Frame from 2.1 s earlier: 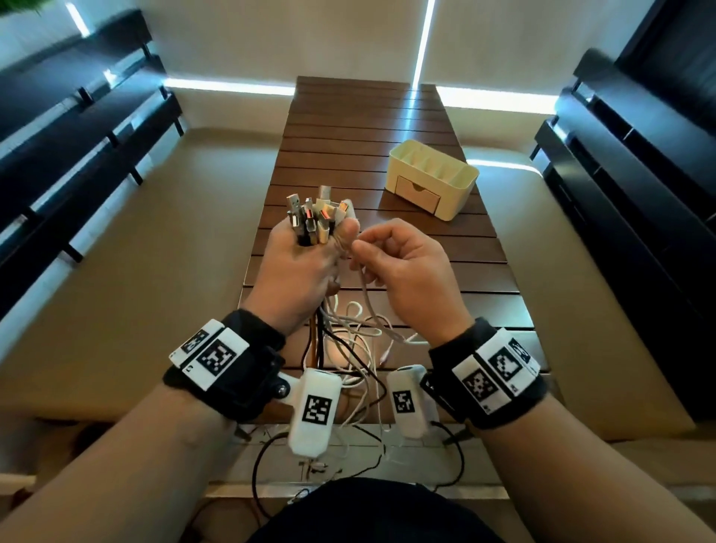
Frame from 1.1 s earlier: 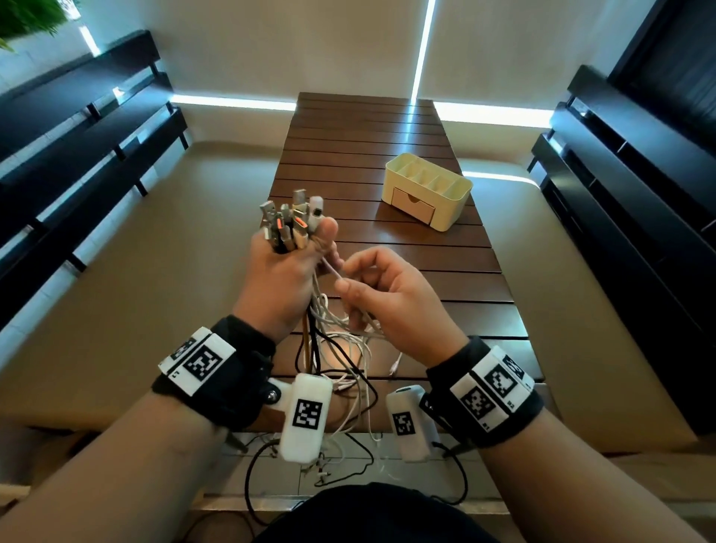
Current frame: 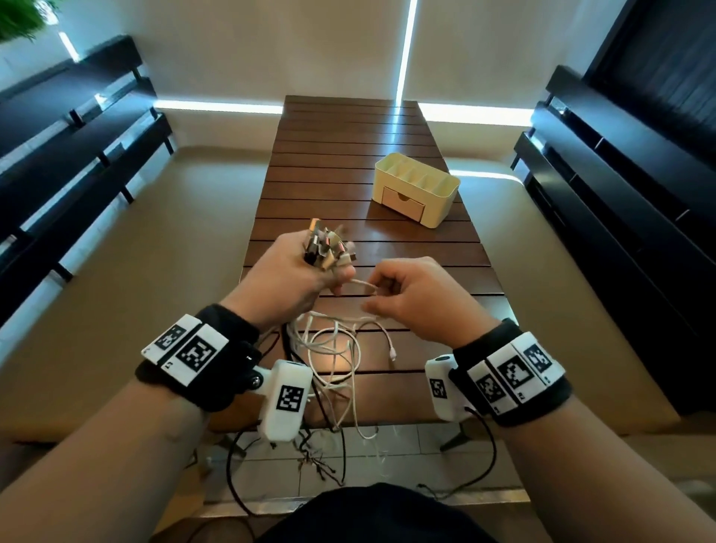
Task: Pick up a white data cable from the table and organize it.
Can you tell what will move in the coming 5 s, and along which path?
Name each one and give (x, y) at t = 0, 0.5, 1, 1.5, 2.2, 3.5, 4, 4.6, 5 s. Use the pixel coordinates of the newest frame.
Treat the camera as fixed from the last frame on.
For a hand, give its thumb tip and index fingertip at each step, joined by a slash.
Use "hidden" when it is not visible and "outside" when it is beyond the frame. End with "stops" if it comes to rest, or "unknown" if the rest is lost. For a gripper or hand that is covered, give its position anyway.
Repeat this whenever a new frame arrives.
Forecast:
bundle of white, black and orange data cables: (313, 330) (269, 303) (293, 316) (282, 334) (271, 362) (340, 346) (360, 316) (362, 248) (376, 252)
left hand: (352, 269)/(347, 269) (278, 209)/(278, 216) (322, 236)/(321, 236) (319, 255)/(314, 242) (310, 282)/(309, 274) (377, 249)/(372, 261) (391, 236)/(396, 233) (392, 188)/(391, 170) (395, 209)/(396, 206)
right hand: (362, 303)/(370, 299) (445, 309)/(432, 301) (387, 369)/(395, 387) (368, 401)/(371, 406) (372, 334)/(375, 285) (366, 386)/(356, 311) (362, 210)/(338, 161) (348, 275)/(357, 289) (360, 272)/(366, 285)

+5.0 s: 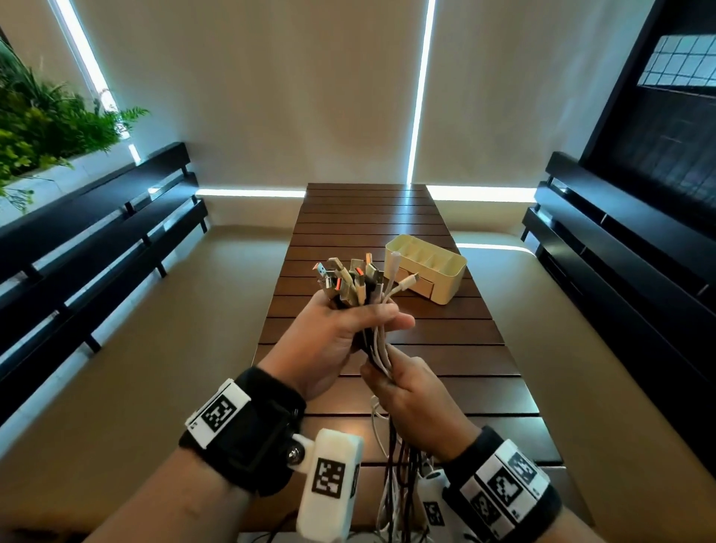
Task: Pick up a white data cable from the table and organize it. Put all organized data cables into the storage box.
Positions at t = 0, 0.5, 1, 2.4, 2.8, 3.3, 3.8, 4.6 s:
bundle of white, black and orange data cables: (376, 349) (378, 351) (365, 380) (342, 386) (335, 387) stops
left hand: (392, 311)/(392, 309) (397, 303)/(403, 305) (397, 303)/(381, 327) (373, 317)/(361, 331) (368, 320)/(360, 327) (372, 337)/(358, 336) (365, 323)/(352, 325) (367, 324)/(353, 327)
right hand: (361, 367)/(368, 380) (354, 369)/(353, 375) (393, 276)/(393, 272) (373, 288)/(335, 254) (366, 294)/(324, 264) (338, 286)/(317, 282) (373, 305)/(373, 288) (373, 287)/(345, 250)

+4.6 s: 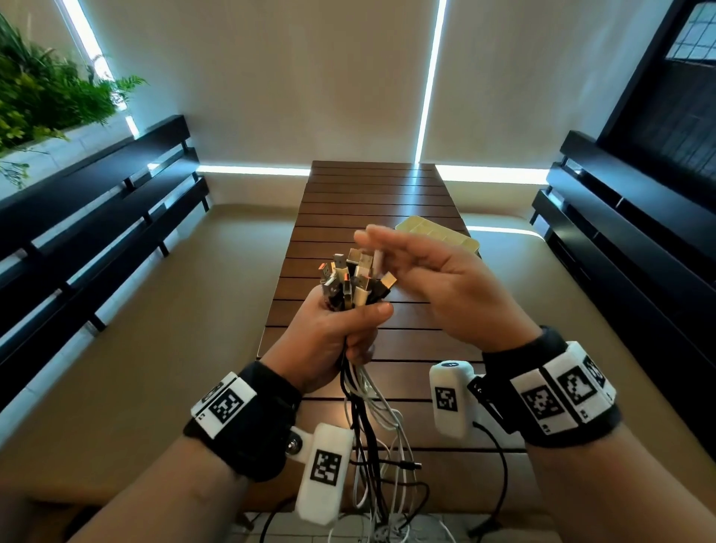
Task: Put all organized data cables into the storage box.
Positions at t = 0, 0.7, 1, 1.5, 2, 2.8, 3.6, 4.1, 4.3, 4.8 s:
bundle of white, black and orange data cables: (355, 380) (356, 382) (343, 358) (306, 331) (260, 74) (311, 296) (250, 154) (301, 306) (302, 317) (305, 344)
left hand: (392, 312)/(376, 315) (401, 334)/(386, 329) (382, 283)/(377, 293) (286, 228)/(277, 246) outside/(165, 24) (280, 235)/(270, 251) (198, 119)/(195, 142) (259, 256)/(252, 264) (266, 277)/(260, 272) (264, 296)/(260, 290)
right hand: (397, 273)/(367, 232) (374, 258)/(335, 266) (367, 307)/(364, 243) (352, 388)/(360, 387) (316, 8)/(309, 2) (377, 349)/(361, 387) (254, 81)/(236, 53) (338, 291)/(357, 319) (348, 384)/(380, 389) (325, 418)/(334, 415)

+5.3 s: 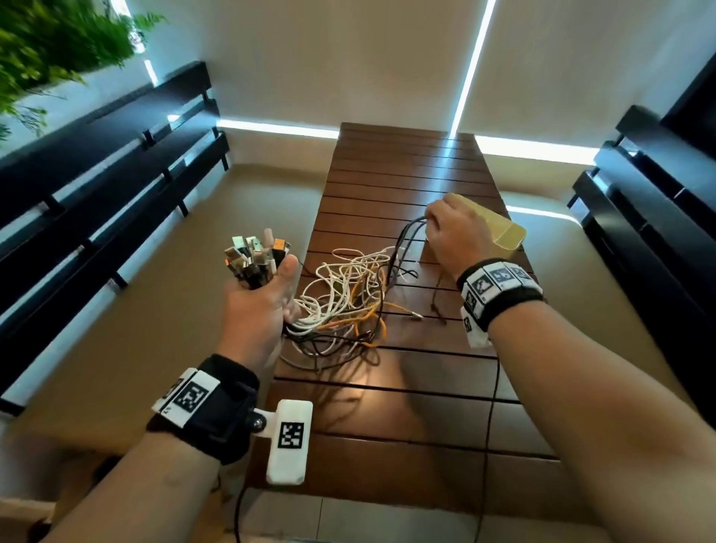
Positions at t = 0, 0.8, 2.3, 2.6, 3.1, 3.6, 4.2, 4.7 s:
bundle of white, black and orange data cables: (345, 305) (382, 347) (382, 352) (381, 341) (394, 358) (379, 347) (352, 334) (341, 324)
left hand: (294, 259)/(290, 254) (400, 271)/(399, 258) (327, 230)/(319, 253) (329, 209)/(320, 225) (352, 214)/(343, 233) (355, 216)/(351, 226) (308, 205)/(292, 233) (238, 174)/(234, 198)
right hand: (432, 218)/(428, 219) (353, 359)/(359, 359) (437, 340)/(459, 332) (473, 311)/(497, 328) (454, 328)/(439, 316) (423, 298)/(412, 297) (417, 295)/(428, 308) (496, 281)/(500, 291)

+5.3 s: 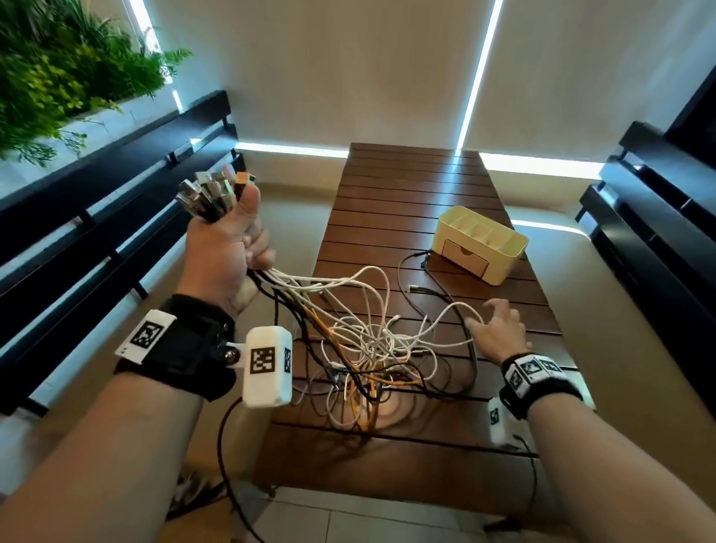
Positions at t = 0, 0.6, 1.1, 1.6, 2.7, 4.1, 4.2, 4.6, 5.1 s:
bundle of white, black and orange data cables: (341, 328) (333, 338) (339, 340) (337, 311) (404, 327) (391, 304) (399, 306) (387, 289) (388, 294)
left hand: (252, 183)/(249, 203) (262, 207)/(253, 232) (315, 223)/(305, 243) (341, 228)/(335, 232) (425, 290)/(412, 299) (386, 286)/(375, 292) (400, 286)/(394, 294) (384, 279)/(388, 277) (398, 271)/(402, 255)
right hand: (468, 320)/(485, 310) (422, 349)/(414, 344) (349, 313)/(348, 279) (322, 326)/(314, 316) (409, 290)/(405, 280) (430, 294)/(442, 212) (398, 286)/(404, 221) (403, 285)/(404, 284) (423, 261)/(415, 269)

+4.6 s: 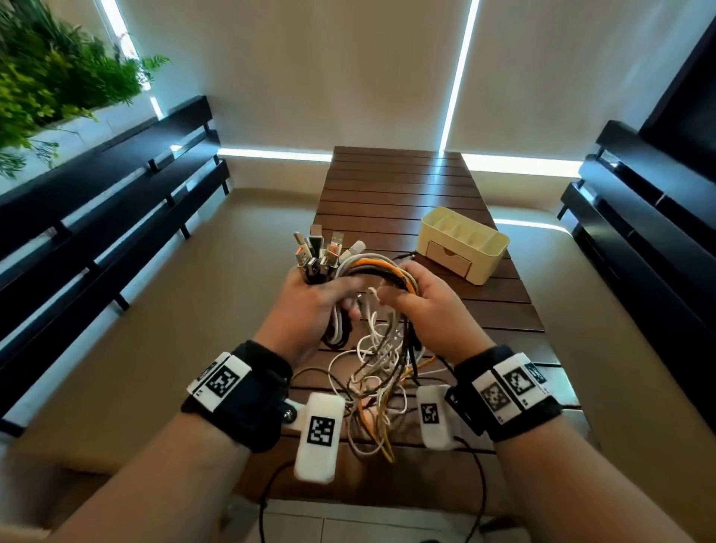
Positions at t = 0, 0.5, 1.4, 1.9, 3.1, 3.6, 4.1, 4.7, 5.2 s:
bundle of white, black and orange data cables: (364, 293) (365, 298) (380, 313) (354, 298) (352, 304) (333, 317) (323, 307) (375, 324) (367, 309)
left hand: (360, 283)/(364, 282) (373, 276)/(378, 259) (401, 279)/(404, 258) (378, 276)/(376, 262) (376, 279)/(380, 276) (349, 266)/(353, 250) (320, 246)/(322, 234) (400, 311)/(389, 297) (387, 316)/(385, 293)
right hand: (380, 289)/(381, 288) (398, 264)/(391, 273) (389, 237)/(365, 221) (392, 263)/(373, 255) (335, 339)/(352, 234) (348, 361)/(353, 349) (390, 334)/(399, 317) (390, 293)/(391, 283) (378, 306)/(379, 278)

